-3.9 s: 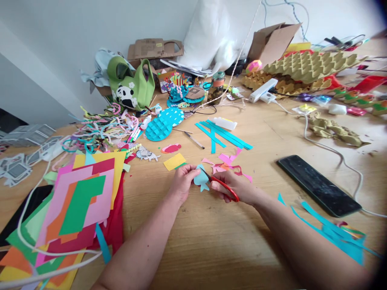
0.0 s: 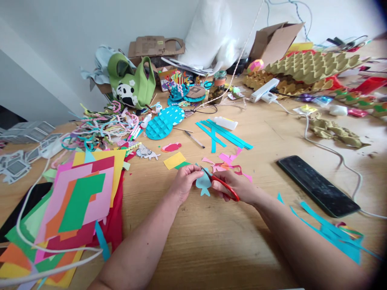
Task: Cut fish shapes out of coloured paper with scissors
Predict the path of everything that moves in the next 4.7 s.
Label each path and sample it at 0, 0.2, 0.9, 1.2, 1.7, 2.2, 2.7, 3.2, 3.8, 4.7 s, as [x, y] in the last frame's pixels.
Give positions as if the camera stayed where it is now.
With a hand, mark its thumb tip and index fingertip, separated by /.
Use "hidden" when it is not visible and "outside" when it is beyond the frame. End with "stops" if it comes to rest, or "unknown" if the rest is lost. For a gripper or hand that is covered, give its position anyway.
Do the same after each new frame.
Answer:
red-handled scissors: [218, 182] [218, 182] [218, 181] [219, 181] [218, 181] [218, 181] [219, 181] [219, 181] [219, 182] [225, 171]
light blue paper fish: [203, 183] [204, 183] [201, 181] [200, 181] [199, 181] [198, 180] [198, 180] [197, 180] stops
right hand: [207, 188]/[218, 190] [206, 187]/[218, 190] [206, 186]/[217, 189] [206, 187]/[216, 190] [206, 187]/[218, 190] [207, 189]/[216, 190] [207, 188]/[216, 190] [208, 189]/[220, 190] [208, 190]/[219, 191] [211, 173]/[223, 179]

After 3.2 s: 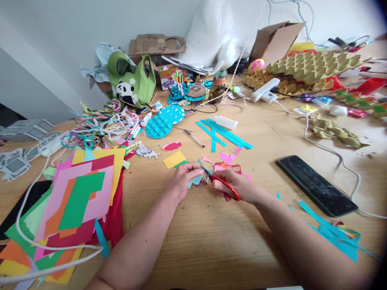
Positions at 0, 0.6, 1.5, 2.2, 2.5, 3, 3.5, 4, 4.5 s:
red-handled scissors: [219, 180] [219, 181] [225, 170] [227, 168] [202, 191] [218, 172] [225, 172] [228, 174] [228, 175]
light blue paper fish: [197, 179] [197, 178] [196, 177] [202, 169] [169, 157] [156, 152] [160, 150] [166, 151] [168, 151]
left hand: [206, 171]/[203, 173] [206, 172]/[204, 175] [204, 169]/[202, 171] [200, 166]/[194, 165] [168, 157]/[164, 158] [157, 154]/[152, 153] [158, 153]/[153, 151] [164, 154]/[160, 153] [166, 153]/[163, 152]
right hand: [207, 188]/[219, 189] [208, 189]/[218, 190] [211, 172]/[223, 178] [214, 165]/[219, 165] [207, 189]/[200, 185] [218, 164]/[219, 166] [217, 165]/[221, 167] [220, 165]/[225, 170] [220, 166]/[225, 170]

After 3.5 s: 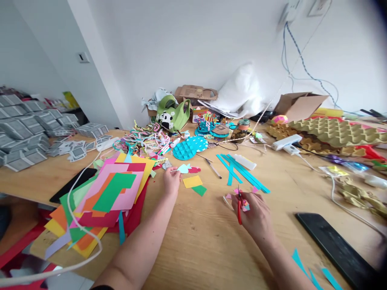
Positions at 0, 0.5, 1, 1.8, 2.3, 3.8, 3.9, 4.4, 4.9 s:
red-handled scissors: [239, 205] [242, 208] [242, 208] [241, 208] [241, 208] [244, 208] [245, 206] [245, 206] [249, 205]
light blue paper fish: [184, 169] [188, 172] [190, 172] [193, 170] stops
small yellow paper rectangle: [192, 181] [192, 181] [192, 181] [192, 181] [193, 181] [217, 185] [221, 187] [226, 200] [222, 194]
left hand: [180, 171]/[177, 169] [185, 173]/[182, 171] [187, 173]/[185, 172] [185, 175]/[184, 166] [190, 188]/[188, 177] [212, 189]/[207, 181] [217, 193]/[209, 185] [229, 207]/[225, 208] [224, 200]/[220, 203]

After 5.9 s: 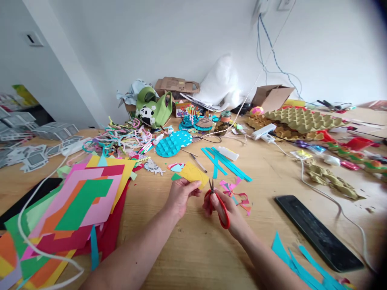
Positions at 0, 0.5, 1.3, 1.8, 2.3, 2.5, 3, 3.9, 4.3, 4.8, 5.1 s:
left hand: [203, 183]/[200, 183] [204, 185]/[200, 185] [205, 186]/[200, 189] [206, 187]/[203, 189] [204, 187]/[202, 190] stops
right hand: [207, 195]/[209, 208] [199, 202]/[206, 211] [198, 204]/[208, 210] [198, 204]/[209, 210] [198, 204]/[209, 210] [199, 204]/[210, 211] [200, 204]/[209, 210] [200, 204]/[211, 211] [200, 203]/[211, 211] [202, 200]/[209, 212] [203, 200]/[209, 212]

